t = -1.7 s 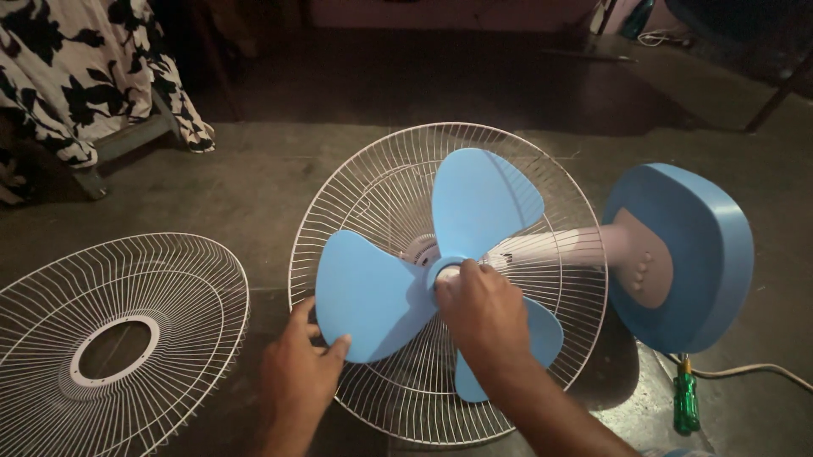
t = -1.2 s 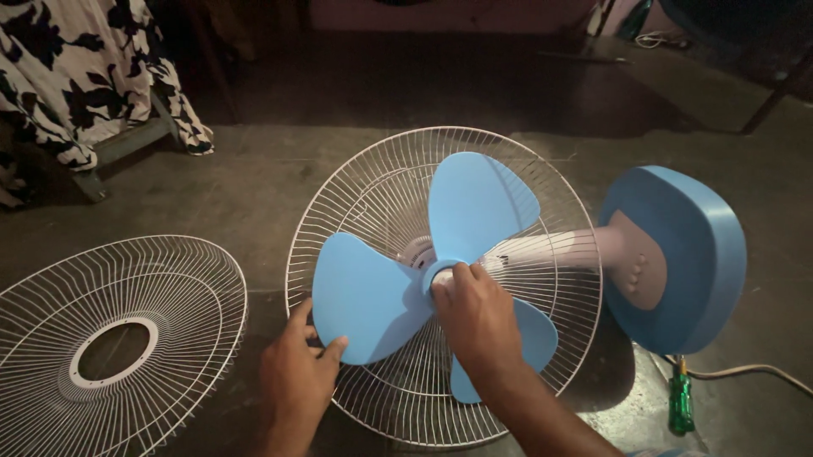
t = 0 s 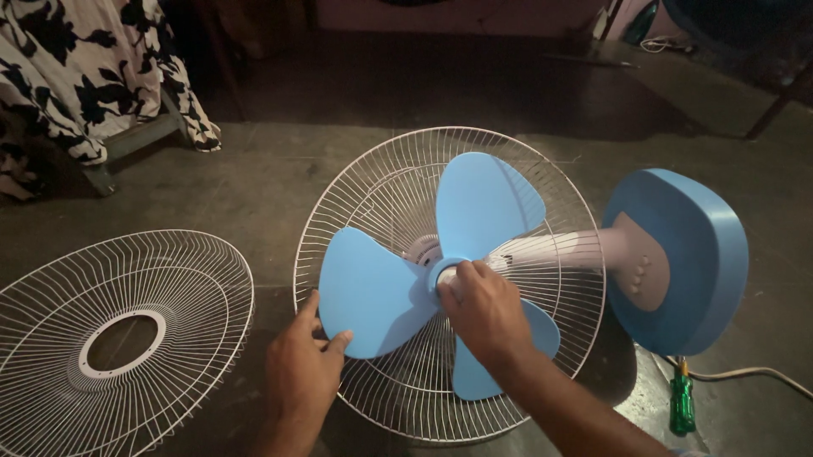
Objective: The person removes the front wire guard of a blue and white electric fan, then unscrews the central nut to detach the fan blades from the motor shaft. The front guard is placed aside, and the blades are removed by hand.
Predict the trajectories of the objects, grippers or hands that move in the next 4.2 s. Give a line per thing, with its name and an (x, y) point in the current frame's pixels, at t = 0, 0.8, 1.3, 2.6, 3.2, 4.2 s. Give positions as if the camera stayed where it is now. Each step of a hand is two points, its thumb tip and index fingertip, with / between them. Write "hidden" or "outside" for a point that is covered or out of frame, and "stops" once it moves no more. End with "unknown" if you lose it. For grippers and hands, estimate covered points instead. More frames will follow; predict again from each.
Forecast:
right hand: (442, 285)/(458, 282) (460, 301)/(469, 269) (463, 299)/(466, 277) (459, 297)/(464, 279) (451, 296)/(464, 287) (449, 300)/(457, 286)

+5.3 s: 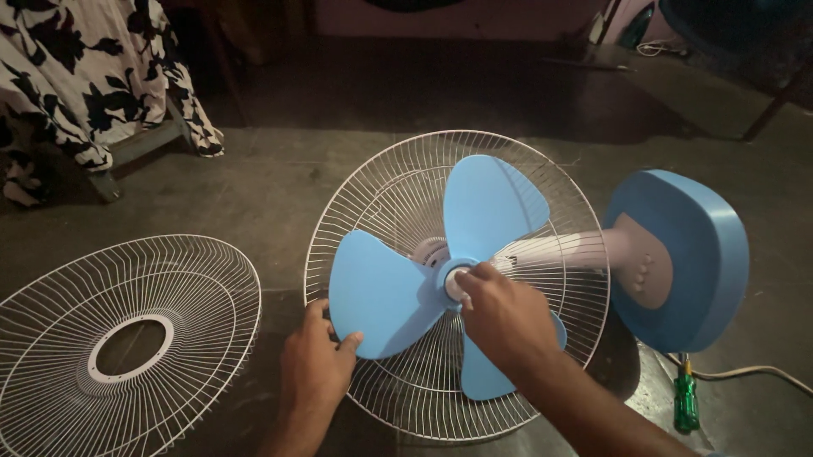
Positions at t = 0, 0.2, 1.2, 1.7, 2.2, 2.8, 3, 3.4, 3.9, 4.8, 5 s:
left hand: (358, 336)/(327, 304) (358, 336)/(326, 304) (361, 338)/(329, 316) stops
right hand: (467, 299)/(456, 280) (458, 294)/(465, 284) (459, 301)/(465, 282) (453, 285)/(478, 291) (454, 288)/(468, 282) (456, 282)/(479, 299) (456, 280)/(479, 290) (459, 302)/(465, 283) (453, 302)/(455, 270) (463, 304)/(472, 283) (464, 302)/(476, 281)

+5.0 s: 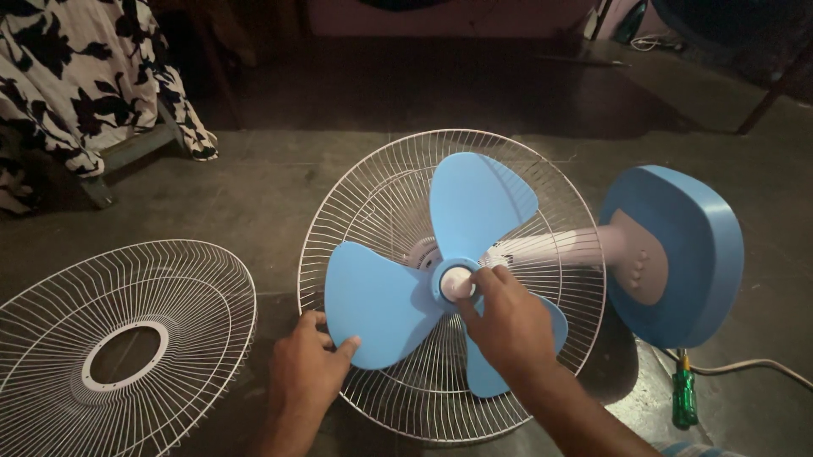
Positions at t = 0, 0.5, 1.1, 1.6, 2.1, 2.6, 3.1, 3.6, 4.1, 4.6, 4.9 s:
right hand: (460, 302)/(472, 282) (462, 304)/(453, 276) (458, 303)/(458, 271) (450, 289)/(470, 286) (460, 309)/(455, 278) (452, 283)/(475, 305) (455, 306)/(456, 275) (449, 296)/(471, 293) (449, 296)/(472, 293) (447, 295)/(474, 297) (450, 284)/(477, 307)

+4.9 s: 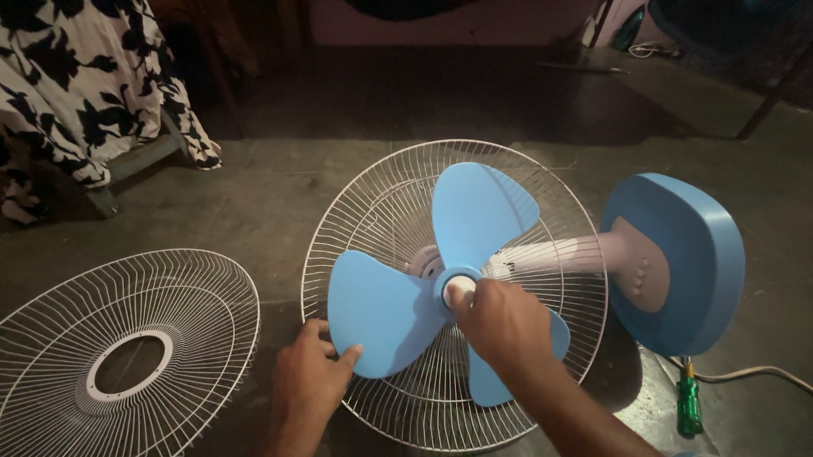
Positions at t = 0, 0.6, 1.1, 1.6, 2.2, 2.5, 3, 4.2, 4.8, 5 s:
right hand: (451, 292)/(477, 315) (451, 303)/(470, 293) (459, 287)/(478, 307) (451, 312)/(461, 282) (452, 305)/(468, 290) (450, 302)/(467, 276) (448, 300)/(473, 300) (455, 295)/(475, 301) (459, 291)/(479, 306) (461, 291)/(480, 309)

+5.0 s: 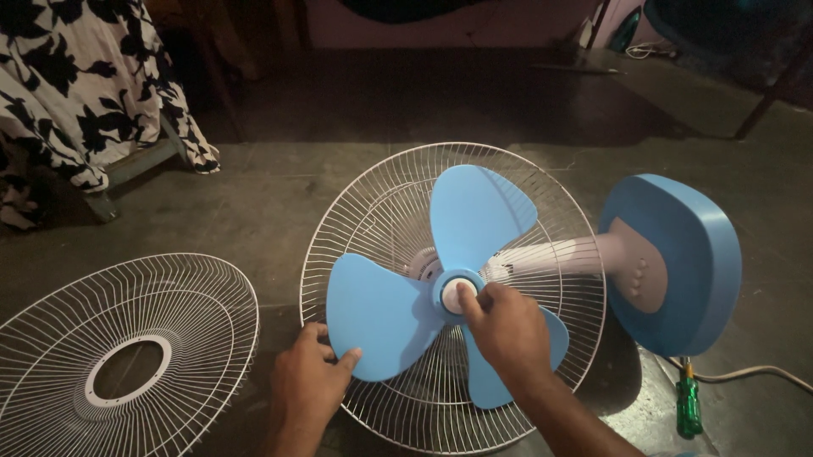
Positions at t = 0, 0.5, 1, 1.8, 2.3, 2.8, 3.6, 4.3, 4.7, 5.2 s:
right hand: (460, 293)/(478, 311) (463, 293)/(473, 312) (472, 297)/(479, 300) (450, 299)/(471, 302) (452, 292)/(477, 308) (449, 310)/(466, 291) (455, 317)/(458, 288) (449, 301)/(474, 308) (449, 300)/(474, 310) (448, 302)/(464, 281)

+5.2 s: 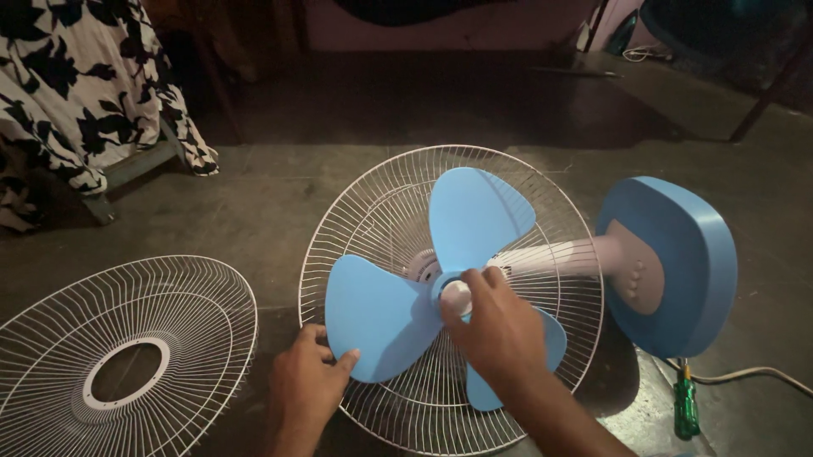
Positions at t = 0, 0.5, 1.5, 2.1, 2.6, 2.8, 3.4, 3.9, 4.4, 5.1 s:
right hand: (445, 305)/(461, 284) (447, 305)/(472, 303) (448, 313)/(470, 307) (446, 313)/(472, 283) (451, 313)/(464, 292) (449, 310)/(465, 294) (448, 306)/(470, 297) (449, 306)/(472, 295) (448, 321)/(466, 288) (444, 309)/(480, 308)

